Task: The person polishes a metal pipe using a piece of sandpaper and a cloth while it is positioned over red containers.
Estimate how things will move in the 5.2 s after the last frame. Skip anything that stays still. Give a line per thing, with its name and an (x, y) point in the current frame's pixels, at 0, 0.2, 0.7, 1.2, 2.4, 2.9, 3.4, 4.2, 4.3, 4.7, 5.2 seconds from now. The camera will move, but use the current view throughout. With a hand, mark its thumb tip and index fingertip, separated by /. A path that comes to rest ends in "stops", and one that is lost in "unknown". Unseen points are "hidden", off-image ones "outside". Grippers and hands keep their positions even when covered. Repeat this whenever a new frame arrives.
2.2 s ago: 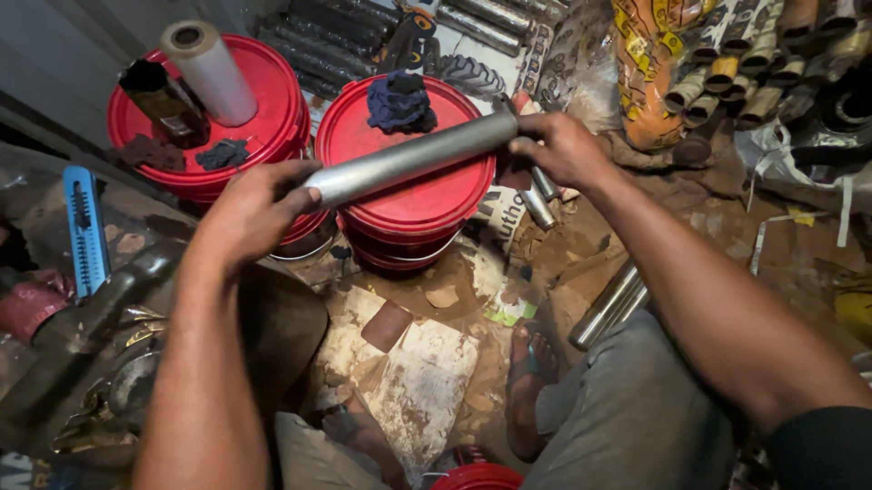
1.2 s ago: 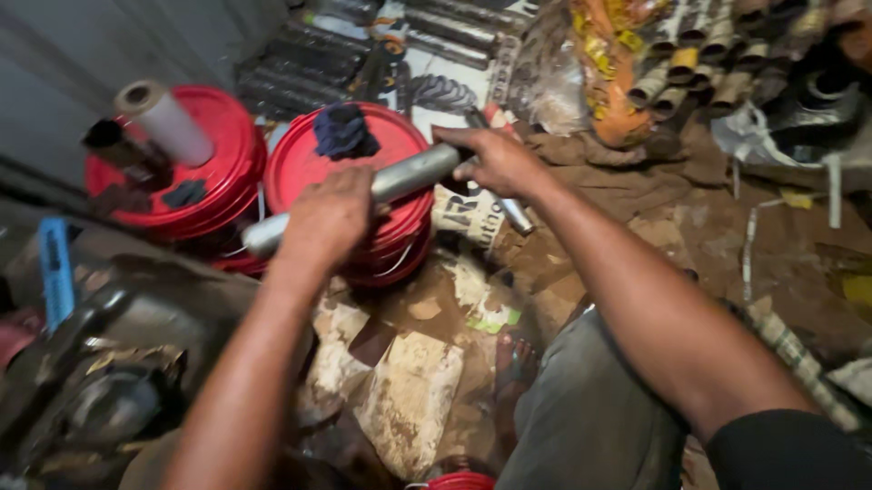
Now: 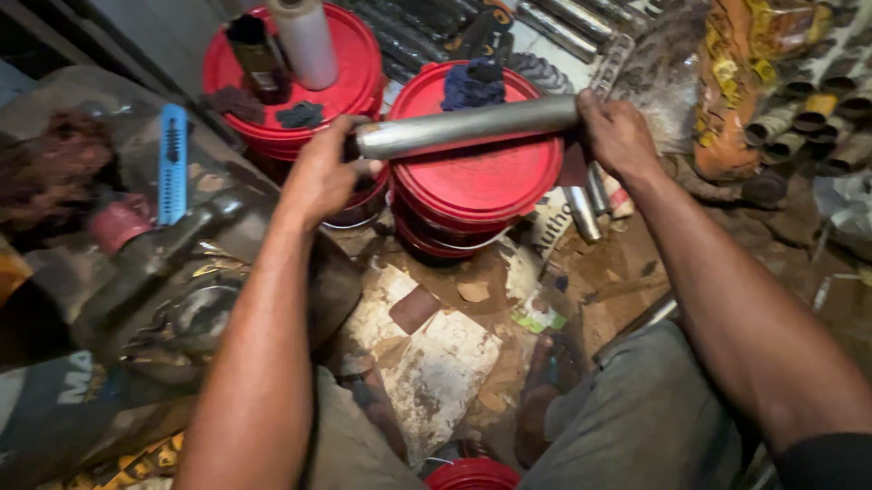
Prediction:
grey-backed sandpaper sheet: (574, 161) (573, 160) (576, 147) (578, 150) (425, 114) (410, 132) (400, 129) (397, 131) (404, 136) (384, 128) (387, 129)
left hand: (380, 168)/(367, 122) (378, 164)/(370, 125) (374, 148)/(370, 127) (371, 145)/(372, 132) (390, 158)/(367, 115) (387, 159)/(372, 120) (385, 154)/(373, 117) (381, 154)/(372, 116) (388, 156)/(371, 122) (381, 162)/(371, 118) (377, 160)/(371, 113)
right hand: (584, 91)/(588, 134) (584, 99)/(581, 135) (568, 121)/(565, 84) (576, 129)/(575, 105) (427, 161)/(377, 115) (437, 166)/(382, 111) (426, 162)/(370, 113) (410, 153)/(373, 114) (429, 163)/(383, 106) (421, 159)/(378, 109) (413, 153)/(379, 103)

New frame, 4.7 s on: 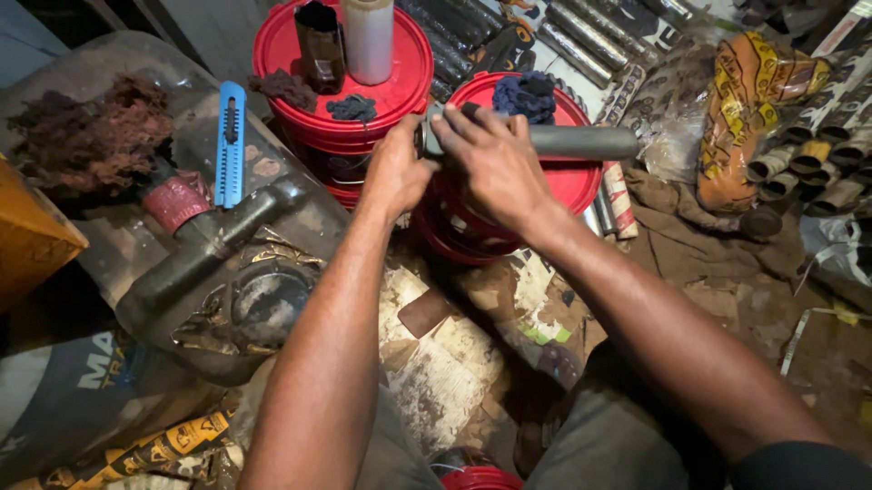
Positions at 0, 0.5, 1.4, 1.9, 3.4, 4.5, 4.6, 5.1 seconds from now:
grey-backed sandpaper sheet: (443, 133) (445, 135) (446, 117) (453, 120) (453, 132) (463, 136) (452, 131) (459, 135)
left hand: (430, 166)/(424, 122) (428, 165)/(427, 118) (646, 298)/(668, 252) (420, 179)/(379, 108) (428, 155)/(436, 118) (446, 156)/(441, 121) (429, 152)/(441, 114) (451, 158)/(441, 123)
right hand: (474, 168)/(440, 115) (467, 161)/(441, 109) (462, 143)/(432, 93) (464, 134)/(455, 68) (464, 138)/(442, 104) (475, 145)/(460, 113) (464, 160)/(443, 120) (482, 158)/(453, 109)

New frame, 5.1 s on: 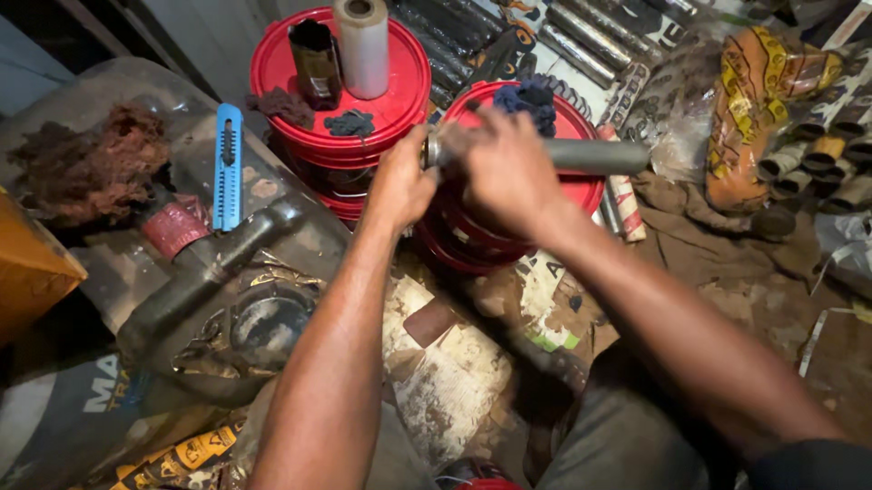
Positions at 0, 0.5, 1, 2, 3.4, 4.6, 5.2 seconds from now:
left hand: (446, 171)/(435, 137) (444, 171)/(434, 133) (439, 171)/(435, 133) (447, 174)/(434, 129) (422, 176)/(432, 135) (426, 168)/(435, 129) (429, 170)/(436, 120)
right hand: (477, 171)/(445, 123) (474, 165)/(451, 121) (468, 157)/(441, 119) (479, 202)/(458, 137) (430, 143)/(437, 119) (437, 170)/(440, 135) (430, 170)/(435, 123)

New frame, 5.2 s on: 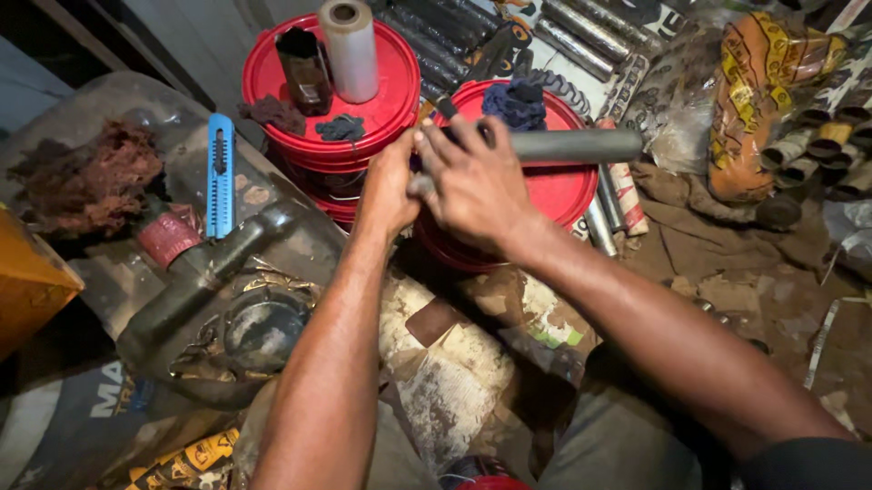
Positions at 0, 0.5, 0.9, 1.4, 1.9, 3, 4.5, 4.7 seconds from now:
grey-backed sandpaper sheet: (433, 157) (439, 158) (565, 94) (461, 158) (437, 138) (449, 149) (449, 148) (438, 145)
left hand: (422, 171)/(427, 122) (414, 176)/(428, 119) (443, 173)/(423, 126) (443, 175)/(427, 130) (425, 172)/(420, 127) (442, 169)/(428, 124) (422, 168)/(423, 122) (424, 164)/(423, 128)
right hand: (421, 172)/(426, 125) (431, 180)/(436, 132) (628, 49)/(561, 92) (473, 189)/(444, 140) (458, 175)/(431, 136) (478, 172)/(452, 136) (459, 172)/(428, 134) (456, 165)/(433, 128)

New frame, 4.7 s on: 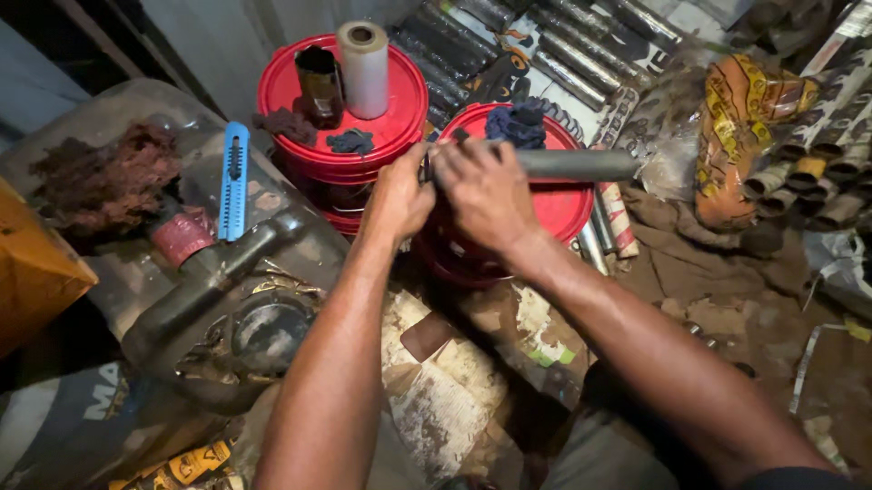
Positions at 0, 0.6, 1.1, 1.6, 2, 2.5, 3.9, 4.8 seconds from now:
grey-backed sandpaper sheet: (450, 161) (470, 172) (467, 170) (470, 173) (471, 181) (473, 183) (455, 157) (472, 157)
left hand: (435, 178)/(434, 145) (437, 254)/(384, 235) (276, 354)/(187, 338) (248, 380)/(153, 350) (226, 359)/(126, 316) (284, 306)/(200, 248) (436, 177)/(438, 137) (445, 179)/(437, 145)
right hand: (466, 180)/(445, 145) (485, 186)/(461, 152) (475, 174)/(460, 160) (474, 182)/(452, 159) (481, 193)/(458, 170) (488, 197)/(459, 166) (468, 199)/(441, 148) (480, 187)/(457, 151)

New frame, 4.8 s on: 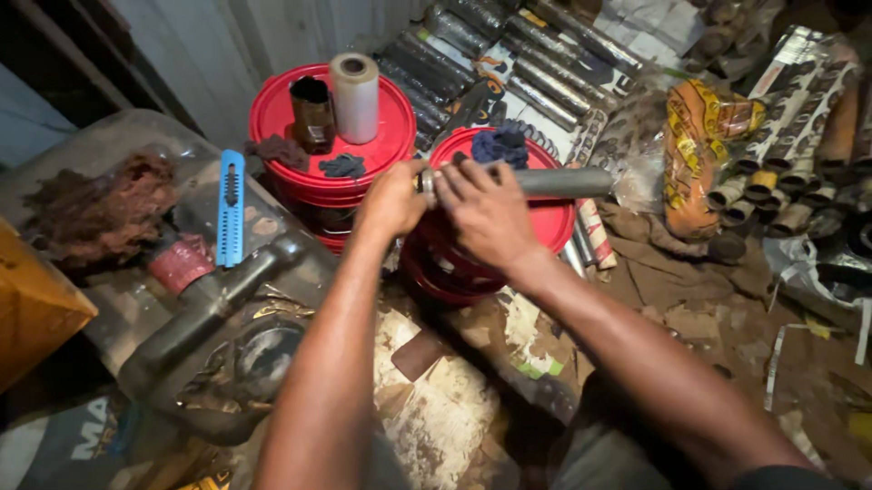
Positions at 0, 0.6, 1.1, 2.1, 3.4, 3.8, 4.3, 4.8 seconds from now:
grey-backed sandpaper sheet: (463, 177) (487, 178) (543, 198) (406, 156) (444, 215) (442, 209) (441, 202) (442, 196)
left hand: (437, 198)/(428, 166) (435, 200)/(426, 170) (440, 203)/(428, 168) (404, 178)/(400, 148) (451, 198)/(436, 174) (447, 186)/(439, 177) (446, 185)/(436, 166) (437, 165)/(428, 166)
right hand: (471, 206)/(449, 172) (488, 203)/(466, 166) (559, 213)/(538, 172) (569, 166)/(572, 160) (574, 166)/(577, 174) (572, 167)/(576, 174) (574, 165)/(576, 163) (576, 166)/(590, 180)

